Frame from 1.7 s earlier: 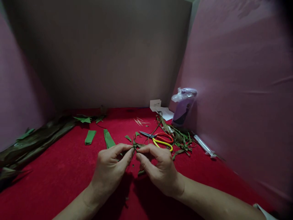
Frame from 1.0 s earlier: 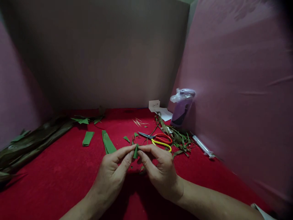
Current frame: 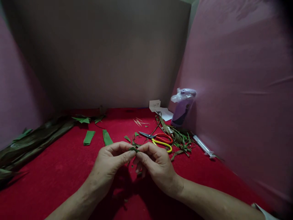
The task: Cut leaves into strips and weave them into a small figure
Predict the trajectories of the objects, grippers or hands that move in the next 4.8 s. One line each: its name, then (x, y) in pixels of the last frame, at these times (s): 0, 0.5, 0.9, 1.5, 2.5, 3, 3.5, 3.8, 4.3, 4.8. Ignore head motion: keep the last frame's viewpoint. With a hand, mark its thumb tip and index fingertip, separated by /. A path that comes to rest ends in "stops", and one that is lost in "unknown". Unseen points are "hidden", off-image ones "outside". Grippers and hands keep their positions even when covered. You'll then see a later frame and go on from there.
scissors with red and yellow handles: (156, 139) (156, 139) (156, 139) (155, 139) (147, 151) (146, 153) (146, 155) (146, 154) (146, 155) (157, 136)
short folded green leaf piece: (135, 149) (135, 148) (134, 149) (133, 149) (128, 146) stops
left hand: (136, 151)/(134, 149) (135, 150)/(134, 149) (133, 146)/(133, 147) (132, 146)/(131, 146) (128, 143)/(127, 142) stops
right hand: (138, 153)/(136, 156) (137, 152)/(137, 157) (138, 152)/(137, 158) (159, 138)/(157, 139) (142, 175)/(143, 150) (140, 182)/(142, 150) (139, 178)/(143, 154) (138, 177)/(142, 154) (138, 167)/(145, 157) (154, 140)/(156, 140)

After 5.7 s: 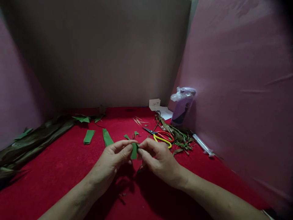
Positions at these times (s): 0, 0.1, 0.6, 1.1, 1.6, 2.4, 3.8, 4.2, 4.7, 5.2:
short folded green leaf piece: (134, 151) (132, 151) (137, 147) (131, 147) (122, 137) (123, 134) (128, 132) (132, 124) (133, 135) (133, 134)
left hand: (134, 146)/(137, 143) (133, 145)/(138, 142) (134, 152)/(134, 148) (129, 147)/(127, 142) (109, 134)/(108, 130) (111, 136)/(110, 134) (124, 134)/(124, 133) (130, 127)/(128, 129) (132, 139)/(128, 136) (131, 140)/(130, 140)
right hand: (139, 151)/(138, 155) (142, 150)/(140, 155) (141, 142)/(139, 138) (138, 145)/(137, 144) (127, 133)/(126, 133) (130, 130)/(128, 129) (137, 137)/(133, 138) (136, 131)/(134, 132) (133, 131)/(135, 138) (133, 132)/(135, 139)

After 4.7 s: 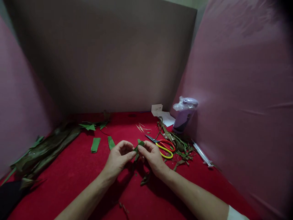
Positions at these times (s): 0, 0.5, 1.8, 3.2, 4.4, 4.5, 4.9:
short folded green leaf piece: (138, 149) (137, 147) (136, 153) (130, 156) (132, 157) (132, 155) (123, 136)
left hand: (137, 153)/(133, 150) (137, 153)/(135, 154) (137, 152)/(136, 158) (133, 150)/(135, 151) (134, 154)/(137, 154) (134, 154)/(136, 152) (122, 145)/(122, 139)
right hand: (138, 146)/(140, 151) (138, 146)/(140, 151) (139, 148)/(138, 153) (140, 158)/(131, 152) (138, 156)/(133, 151) stops

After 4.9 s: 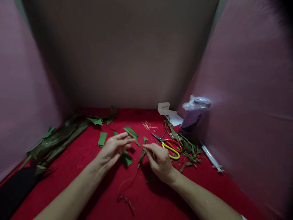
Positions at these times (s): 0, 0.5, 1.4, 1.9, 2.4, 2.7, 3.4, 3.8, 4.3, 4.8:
long green leaf strip: (125, 156) (125, 156) (124, 153) (132, 156) (132, 155) (132, 154) (129, 142) (136, 151) (137, 150) (139, 150)
left hand: (129, 142)/(129, 135) (117, 141)/(118, 136) (128, 138)/(124, 144) (133, 141)/(129, 143) (132, 139)/(128, 143) (131, 136)/(129, 143) (129, 137)/(126, 140) (136, 144)/(134, 147) (137, 145)/(134, 147) (139, 147)/(134, 151)
right hand: (146, 152)/(142, 149) (128, 154)/(127, 151) (129, 146)/(129, 147) (134, 149)/(135, 151) (133, 151)/(134, 153) (133, 151)/(135, 157) (132, 153)/(134, 156) (136, 148)/(137, 151) (139, 144)/(140, 149) (139, 143)/(141, 147)

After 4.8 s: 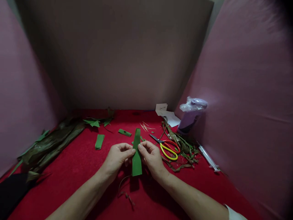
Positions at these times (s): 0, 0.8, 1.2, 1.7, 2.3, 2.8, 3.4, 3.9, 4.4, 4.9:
long green leaf strip: (137, 153) (136, 152) (135, 158) (137, 152) (136, 154) (137, 154) (136, 155) (130, 155) (129, 137) (124, 140)
left hand: (137, 149)/(132, 153) (137, 149)/(133, 154) (136, 148)/(132, 154) (137, 150)/(135, 153) (138, 151)/(134, 154) (138, 151)/(134, 155) (137, 150)/(134, 156) (130, 153)/(128, 155) (122, 135)/(123, 136) (130, 142)/(127, 143)
right hand: (138, 146)/(139, 150) (138, 148)/(139, 147) (138, 149)/(137, 149) (138, 147)/(141, 148) (138, 147)/(140, 148) (139, 146)/(142, 148) (139, 146)/(141, 146) (139, 153)/(142, 153) (141, 143)/(144, 146) (136, 148)/(138, 152)

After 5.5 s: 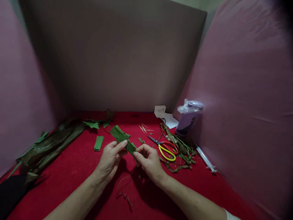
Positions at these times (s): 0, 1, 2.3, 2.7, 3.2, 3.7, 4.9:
long green leaf strip: (124, 140) (123, 141) (129, 139) (127, 141) (128, 142) (128, 141) (126, 141)
left hand: (128, 142)/(128, 142) (122, 137)/(121, 138) (128, 141)/(131, 140) (128, 141)/(127, 145) (128, 141)/(128, 146) (132, 144)/(129, 146) (130, 142)/(127, 148)

